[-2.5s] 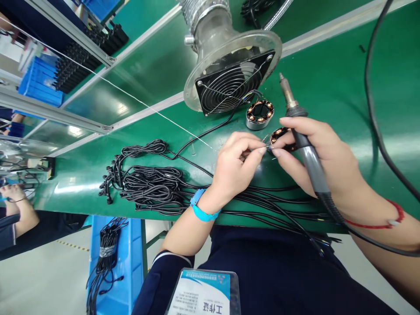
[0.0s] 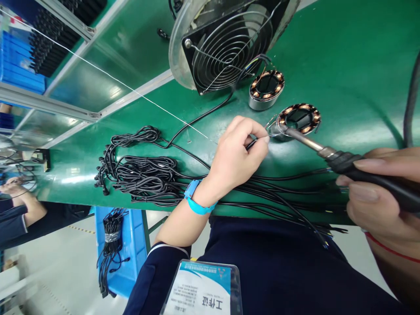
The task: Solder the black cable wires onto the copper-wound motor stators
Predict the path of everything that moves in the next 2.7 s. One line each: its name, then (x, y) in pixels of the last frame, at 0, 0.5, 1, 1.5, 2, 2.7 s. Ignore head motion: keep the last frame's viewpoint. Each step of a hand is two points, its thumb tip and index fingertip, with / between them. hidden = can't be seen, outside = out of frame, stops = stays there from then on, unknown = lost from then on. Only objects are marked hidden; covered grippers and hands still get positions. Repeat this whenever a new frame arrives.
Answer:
soldering iron: (360, 142) (375, 104) (343, 113) (318, 129) (324, 133) outside
copper-wound motor stator: (299, 120) (295, 121) (296, 122) (294, 137) (296, 138) (295, 123)
black cable: (194, 157) (192, 157) (191, 156) (184, 154) (189, 157) (182, 153)
left hand: (261, 138)/(264, 145) (261, 137)/(264, 142) (262, 136)/(261, 135) (268, 135)/(259, 140) (286, 136)/(266, 143) (269, 100)/(263, 95)

